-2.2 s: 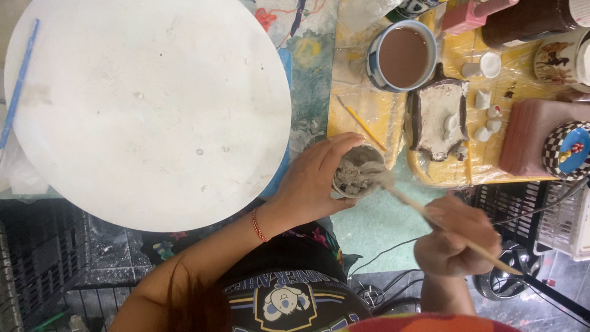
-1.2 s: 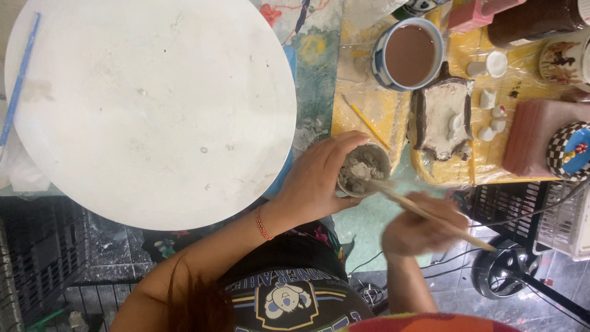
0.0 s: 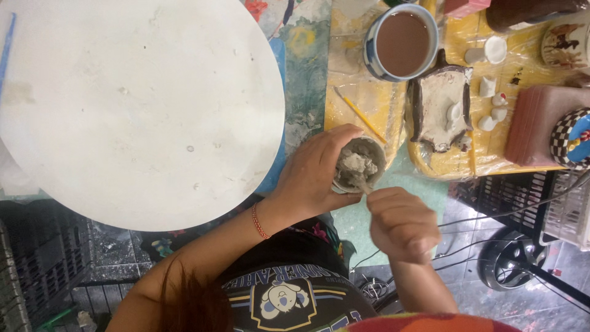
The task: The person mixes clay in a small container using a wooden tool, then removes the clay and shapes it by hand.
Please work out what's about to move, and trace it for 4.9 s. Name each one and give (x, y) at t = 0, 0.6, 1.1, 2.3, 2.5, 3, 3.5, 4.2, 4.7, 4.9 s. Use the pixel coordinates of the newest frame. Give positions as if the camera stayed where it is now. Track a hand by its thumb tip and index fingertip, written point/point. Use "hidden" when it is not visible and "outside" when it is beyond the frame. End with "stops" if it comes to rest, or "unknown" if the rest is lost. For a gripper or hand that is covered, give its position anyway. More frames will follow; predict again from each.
wooden clay modeling tool: (380, 203) (397, 191) (371, 202) (376, 193) (381, 192) (376, 183) (389, 201) (386, 177) (396, 194) (385, 174)
right hand: (427, 244)/(404, 241) (477, 213)/(430, 223) (439, 239)/(391, 233) (421, 211)/(404, 223) (442, 209)/(409, 222) (424, 205)/(385, 206) (457, 256)/(402, 240) (448, 205)/(401, 212) (474, 238)/(415, 235) (453, 188)/(410, 204)

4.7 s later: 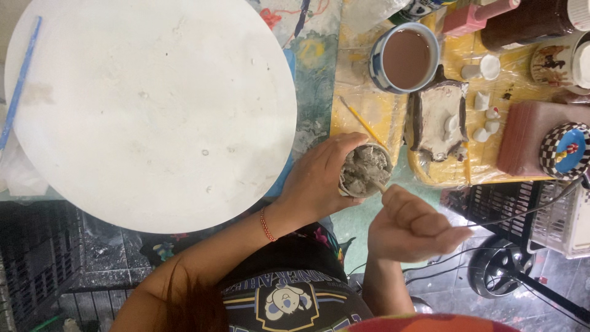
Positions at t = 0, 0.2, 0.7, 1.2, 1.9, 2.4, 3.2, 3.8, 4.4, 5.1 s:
wooden clay modeling tool: (398, 201) (387, 182) (395, 210) (394, 177) (417, 193) (382, 218) (285, 247) (283, 196) (287, 191) (281, 180)
lump of gray clay: hidden hidden hidden hidden (365, 181) (338, 219) (242, 198) (237, 201) (256, 187) (240, 184)
left hand: (363, 201)/(362, 138) (366, 199)/(361, 136) (364, 200)/(363, 138) (368, 199)/(362, 134) (359, 202)/(355, 138) (248, 177)/(349, 148) (187, 129)/(232, 147) (171, 125)/(198, 184) (164, 116)/(188, 173) (192, 121)/(222, 129)
right hand: (474, 243)/(416, 240) (453, 195)/(411, 211) (476, 219)/(427, 235) (455, 182)/(416, 204) (493, 203)/(457, 227) (462, 191)/(439, 232) (307, 274)/(317, 237) (295, 198)/(288, 219) (302, 202)/(299, 219) (291, 198)/(285, 196)

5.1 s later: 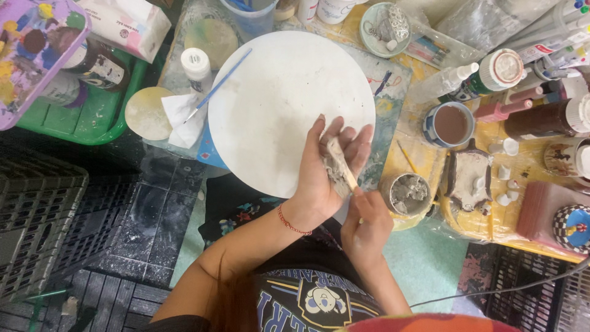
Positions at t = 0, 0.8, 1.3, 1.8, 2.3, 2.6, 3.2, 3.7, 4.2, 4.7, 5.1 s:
wooden clay modeling tool: (351, 182) (351, 200) (359, 210) (375, 207) (355, 196) (353, 197) (358, 201) (366, 203) (361, 206) (447, 209) (451, 216)
lump of gray clay: (335, 166) (333, 175) (331, 170) (334, 171) (337, 184) (332, 176) (323, 167) (335, 179) (331, 173) (374, 187) (394, 199)
left hand: (320, 119)/(340, 125) (329, 123)/(320, 149) (321, 115)/(318, 146) (314, 110)/(349, 97) (326, 123)/(354, 116) (318, 116)/(343, 103) (306, 105)/(328, 95) (320, 114)/(340, 110) (313, 112)/(334, 105) (397, 193)/(407, 169) (408, 200)/(416, 175)
right hand: (354, 198)/(352, 194) (361, 218)/(359, 214) (371, 229)/(368, 224) (374, 221)/(384, 210) (359, 204)/(371, 206) (358, 205)/(364, 202) (366, 211)/(369, 210) (367, 210)/(364, 206) (366, 213)/(366, 208) (464, 223)/(473, 234) (450, 214)/(464, 224)

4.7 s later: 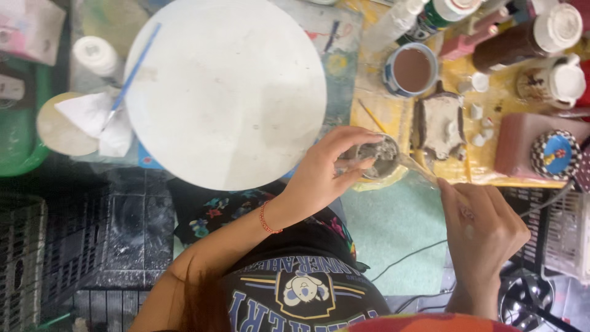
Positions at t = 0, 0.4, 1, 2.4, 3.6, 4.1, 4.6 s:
wooden clay modeling tool: (427, 175) (432, 183) (417, 179) (429, 190) (361, 180) (363, 178) (361, 185)
lump of gray clay: (345, 163) (372, 171) (378, 161) (375, 159) (354, 163) (354, 164) (352, 174)
left hand: (370, 167)/(379, 140) (386, 171)/(392, 143) (387, 163)/(400, 133) (390, 160)/(400, 132) (327, 93)/(346, 131) (349, 93)/(348, 151) (350, 107)/(328, 148)
right hand: (445, 188)/(455, 199) (430, 181)/(445, 190) (425, 184)/(425, 189) (440, 186)/(424, 194) (366, 194)/(372, 186) (367, 185)/(374, 185) (372, 191)/(371, 191)

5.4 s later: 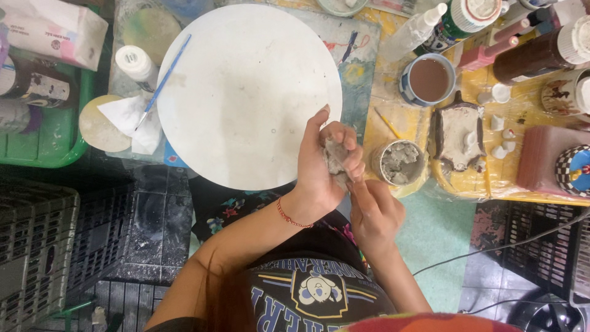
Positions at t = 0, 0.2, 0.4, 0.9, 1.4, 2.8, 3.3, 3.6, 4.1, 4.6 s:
wooden clay modeling tool: (349, 181) (351, 185) (351, 192) (372, 169) (357, 162) (405, 225) (361, 186) (360, 189) stops
lump of gray clay: (336, 161) (334, 172) (333, 175) (296, 145) (288, 141) (309, 209) (306, 175) (315, 169) stops
left hand: (324, 113)/(332, 144) (328, 115)/(316, 155) (324, 114)/(307, 155) (269, 91)/(297, 59) (262, 101)/(267, 64) (284, 260)/(389, 153) (272, 164)/(356, 97) (271, 130)/(350, 88) (279, 130)/(350, 100) (287, 113)/(344, 94)
right hand: (351, 184)/(354, 175) (352, 196)/(355, 185) (352, 205)/(354, 194) (377, 186)/(380, 172) (360, 189)/(376, 168) (390, 219)/(392, 209) (369, 190)/(368, 184) (361, 188)/(366, 192) (346, 189)/(360, 197) (346, 177)/(377, 179)

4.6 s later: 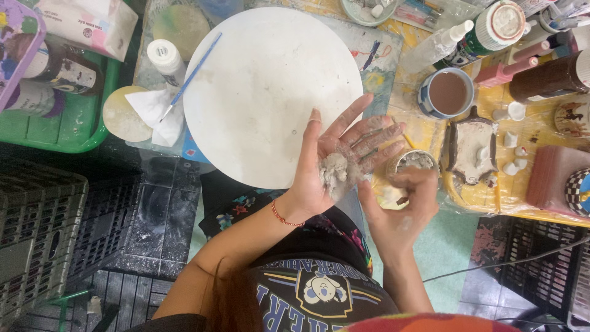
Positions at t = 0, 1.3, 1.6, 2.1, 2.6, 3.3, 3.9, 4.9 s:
wooden clay modeling tool: (385, 194) (351, 139) stops
lump of gray clay: (335, 172) (299, 157) (328, 179) (317, 176) (307, 174) (318, 167) (319, 171) (323, 178)
left hand: (312, 112)/(370, 97) (239, 103)/(304, 69) (279, 124)/(356, 89) (276, 122)/(325, 78) (282, 111)/(349, 86) (329, 128)/(312, 69) (271, 128)/(356, 112) (295, 144)/(357, 108)
right hand: (363, 180)/(395, 183) (366, 162)/(383, 130) (341, 168)/(361, 86) (289, 157)/(284, 84) (311, 198)/(288, 113) (343, 196)/(376, 160) (320, 173)/(323, 165) (328, 179)/(333, 182)

